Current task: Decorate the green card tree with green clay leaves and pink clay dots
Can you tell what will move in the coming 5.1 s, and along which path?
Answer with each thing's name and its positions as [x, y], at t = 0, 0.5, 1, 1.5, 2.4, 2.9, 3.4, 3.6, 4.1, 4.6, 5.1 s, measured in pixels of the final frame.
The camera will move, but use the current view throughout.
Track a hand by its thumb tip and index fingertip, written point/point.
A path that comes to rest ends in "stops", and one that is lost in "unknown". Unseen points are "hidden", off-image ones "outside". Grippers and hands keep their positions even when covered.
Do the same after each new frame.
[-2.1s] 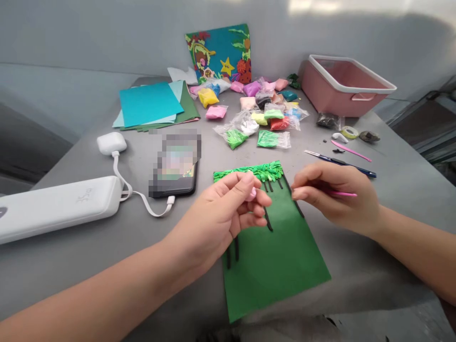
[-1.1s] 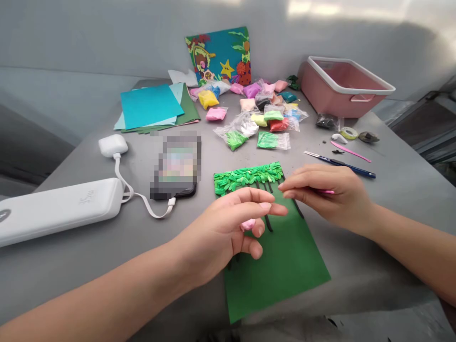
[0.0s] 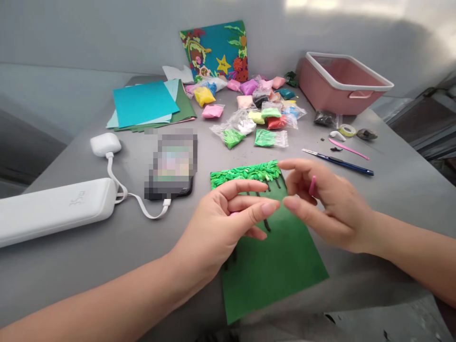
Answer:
pink clay lump: [234, 215] hidden hidden hidden hidden hidden hidden hidden hidden hidden [266, 197]
pink sculpting tool: [313, 185] [307, 153] [313, 159] [349, 185] [329, 196] [316, 183] [313, 187] [315, 188] [313, 191] [315, 190] [325, 197]
left hand: [286, 201]/[265, 191] [277, 190]/[257, 187] [276, 188]/[257, 191] [275, 189]/[265, 190] [268, 188]/[270, 189] [254, 173]/[258, 173] [257, 184]/[263, 182] [258, 183]/[263, 182] [256, 190]/[264, 184] [259, 189]/[264, 184] [272, 201]/[269, 174]
right hand: [287, 200]/[275, 170] [304, 172]/[291, 136] [298, 160]/[287, 157] [309, 192]/[289, 186] [292, 202]/[282, 206] [286, 190]/[277, 193] [283, 194]/[274, 196] [284, 194]/[275, 196] [284, 196]/[273, 200] [285, 196]/[274, 198] [294, 201]/[281, 205]

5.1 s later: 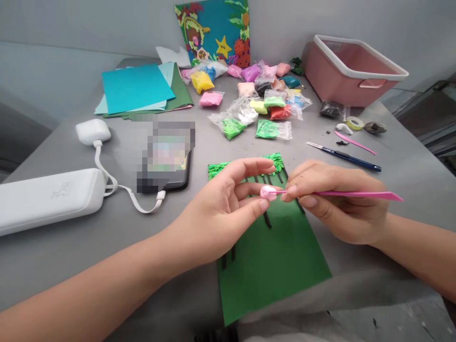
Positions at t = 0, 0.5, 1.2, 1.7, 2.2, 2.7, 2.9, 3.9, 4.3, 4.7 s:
pink clay lump: [268, 193] [266, 189] [283, 181] [363, 65] [375, 53] [388, 39] [376, 53] [262, 165] [263, 178] [276, 148]
pink sculpting tool: [338, 194] [330, 155] [312, 152] stops
left hand: [275, 197]/[272, 167] [278, 183]/[274, 184] [288, 191]/[269, 174] [262, 168]/[261, 180] [263, 167]/[261, 179] [259, 164]/[257, 174] [259, 162]/[257, 173] [273, 170]/[266, 159] [275, 186]/[270, 177] [265, 162]/[257, 168]
right hand: [301, 197]/[287, 202] [306, 156]/[295, 153] [299, 180]/[290, 183] [373, 28]/[376, 62] [352, 75]/[360, 80] [382, 40]/[382, 55] [397, 24]/[384, 51] [261, 174]/[256, 164] [275, 181]/[260, 193] [308, 133]/[290, 117]

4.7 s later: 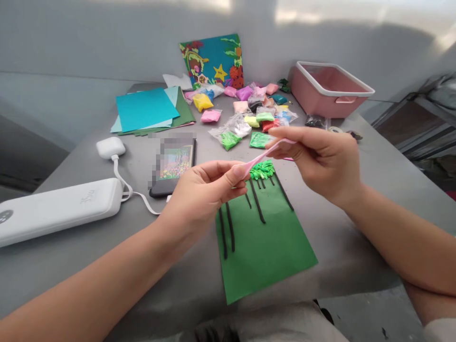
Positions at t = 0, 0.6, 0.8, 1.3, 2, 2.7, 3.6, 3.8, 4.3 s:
pink clay lump: [262, 156] [262, 184] [258, 177] [264, 164] [259, 180] [261, 174] [270, 153] [263, 167] [261, 181]
left hand: [254, 166]/[249, 171] [267, 193]/[267, 183] [265, 183]/[259, 179] [255, 169]/[247, 147] [263, 184]/[254, 166] [262, 178]/[256, 157] [254, 172]/[242, 147] [264, 183]/[257, 153] [270, 198]/[253, 173]
right hand: [285, 143]/[270, 133] [260, 183]/[260, 186] [265, 179]/[258, 182] [264, 168]/[268, 156] [267, 177]/[261, 182] [260, 177]/[258, 168] [282, 141]/[287, 122] [261, 169]/[261, 148] [266, 168]/[264, 177]

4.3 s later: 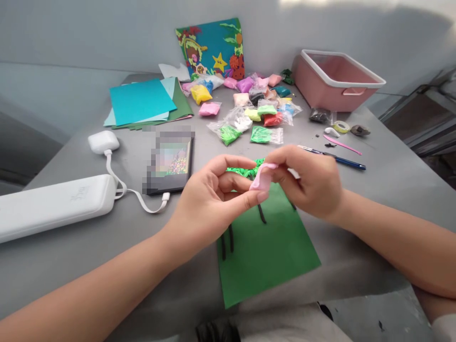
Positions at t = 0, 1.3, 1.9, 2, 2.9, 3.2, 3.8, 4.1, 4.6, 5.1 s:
pink clay lump: [262, 179] [260, 179] [259, 157] [255, 167] [257, 165] [263, 157] [261, 158] [262, 153] [260, 165] [261, 175]
left hand: [272, 197]/[254, 170] [258, 173]/[257, 160] [249, 157]/[259, 156] [254, 162]/[264, 157] [255, 165]/[252, 168] [249, 164]/[271, 164] [238, 158]/[262, 162] [242, 157]/[264, 153] [252, 162]/[267, 166] [257, 169]/[263, 177]
right hand: [268, 165]/[265, 175] [258, 186]/[250, 177] [269, 166]/[255, 141] [262, 181]/[244, 163] [273, 158]/[264, 159] [281, 138]/[255, 145] [269, 161]/[247, 152] [264, 169]/[253, 137] [279, 165]/[253, 161] [267, 178]/[257, 169]

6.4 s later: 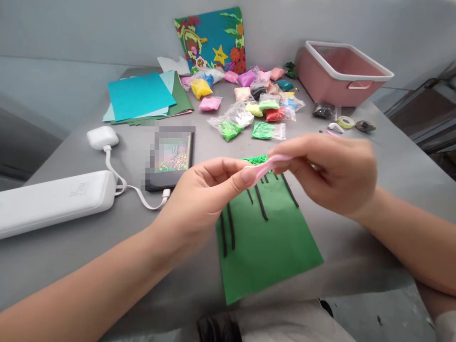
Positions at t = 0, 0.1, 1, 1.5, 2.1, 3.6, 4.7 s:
pink clay lump: [264, 168] [261, 147] [265, 193] [258, 171] [266, 158] [299, 125] [262, 168]
green card with clay trees: [265, 224] [265, 224] [265, 224] [265, 224] [265, 224] [263, 224] [266, 246]
left hand: [261, 168]/[255, 177] [250, 154]/[246, 147] [271, 189]/[265, 191] [267, 182]/[261, 148] [245, 150]/[248, 135] [250, 170]/[250, 156] [268, 159]/[261, 160]
right hand: [281, 159]/[272, 161] [288, 153]/[269, 125] [248, 214]/[247, 187] [269, 164]/[266, 173] [260, 185]/[266, 133] [283, 151]/[289, 113] [263, 173]/[260, 171]

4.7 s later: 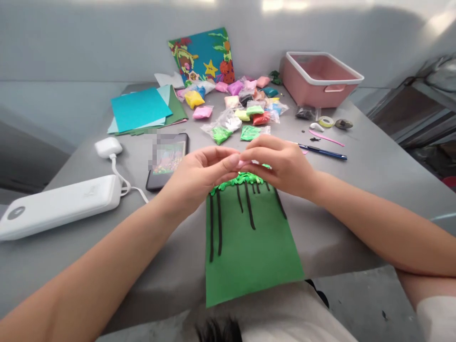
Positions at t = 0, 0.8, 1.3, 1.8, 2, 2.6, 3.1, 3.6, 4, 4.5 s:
pink clay lump: [242, 163] [242, 171] [248, 174] [243, 165] [246, 160] [228, 157] [243, 176] [251, 172] [245, 172] [249, 179]
left hand: [244, 155]/[241, 157] [239, 154]/[248, 159] [254, 171]/[246, 159] [246, 176]/[249, 169] [242, 180]/[257, 165] [226, 142]/[238, 154] [255, 176]/[250, 160] [252, 171]/[254, 172] [250, 172]/[250, 163] [255, 180]/[256, 153]
right hand: [243, 168]/[242, 167] [243, 176]/[246, 162] [255, 174]/[235, 157] [267, 179]/[253, 130] [265, 186]/[251, 129] [255, 171]/[246, 157] [253, 182]/[249, 184] [269, 153]/[271, 153] [262, 168]/[253, 165] [256, 178]/[249, 169]

